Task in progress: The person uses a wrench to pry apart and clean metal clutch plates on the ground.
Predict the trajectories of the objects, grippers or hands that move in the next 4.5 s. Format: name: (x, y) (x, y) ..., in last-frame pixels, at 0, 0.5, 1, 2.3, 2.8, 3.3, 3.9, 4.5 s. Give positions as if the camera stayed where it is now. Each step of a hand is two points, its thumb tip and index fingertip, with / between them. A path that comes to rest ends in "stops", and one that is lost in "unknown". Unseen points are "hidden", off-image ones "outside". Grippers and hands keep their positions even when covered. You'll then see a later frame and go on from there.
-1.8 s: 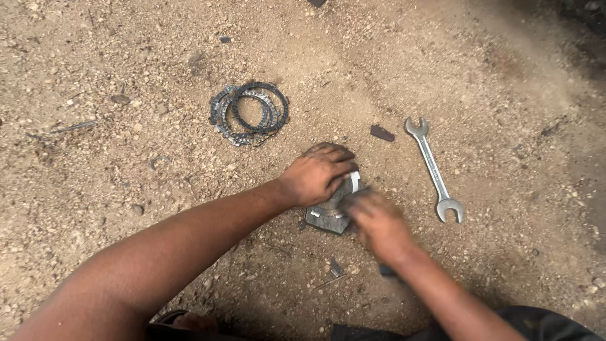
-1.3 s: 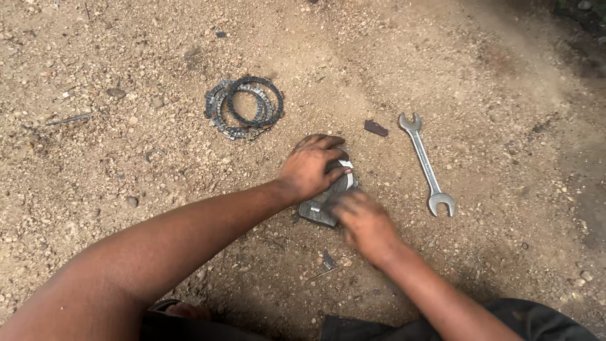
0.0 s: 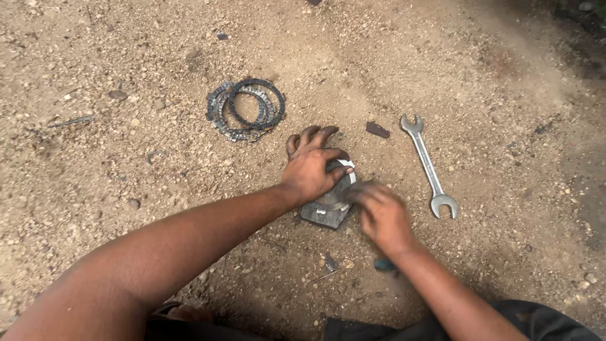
small dark piece of sandpaper: (348, 193) (345, 199) (330, 211) (360, 186) (355, 187) (358, 181) (346, 195) (335, 206)
right hand: (357, 198)/(342, 197) (358, 209)/(339, 209) (347, 220)/(330, 215) (372, 206)/(352, 197) (368, 195)/(352, 189) (371, 194)/(357, 184) (361, 203)/(342, 203) (354, 212)/(338, 204)

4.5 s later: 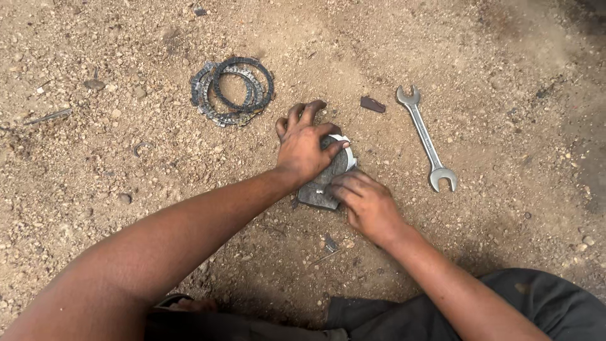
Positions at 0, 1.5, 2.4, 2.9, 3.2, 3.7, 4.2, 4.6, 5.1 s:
small dark piece of sandpaper: (329, 192) (346, 177) (350, 168) (348, 173) (348, 170) (353, 166) (348, 173) stops
right hand: (349, 197)/(332, 191) (364, 190)/(345, 182) (366, 180)/(351, 174) (362, 182)/(343, 178) (361, 181)/(348, 172) (369, 177)/(352, 170) (365, 182)/(346, 175) (365, 187)/(347, 179) (362, 184)/(347, 172)

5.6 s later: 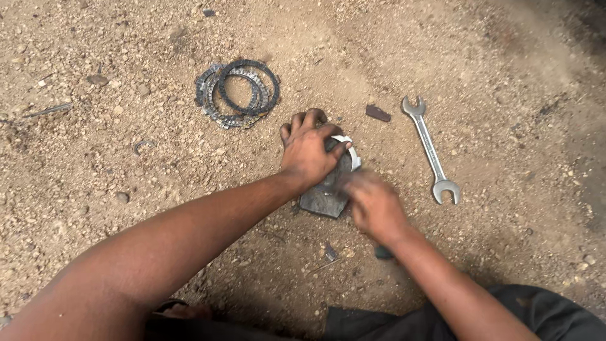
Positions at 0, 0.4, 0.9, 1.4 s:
small dark piece of sandpaper: (342, 184) (353, 172) stops
right hand: (361, 197)/(344, 188) (366, 184)/(350, 177) (368, 182)/(354, 172) (372, 181)/(355, 170)

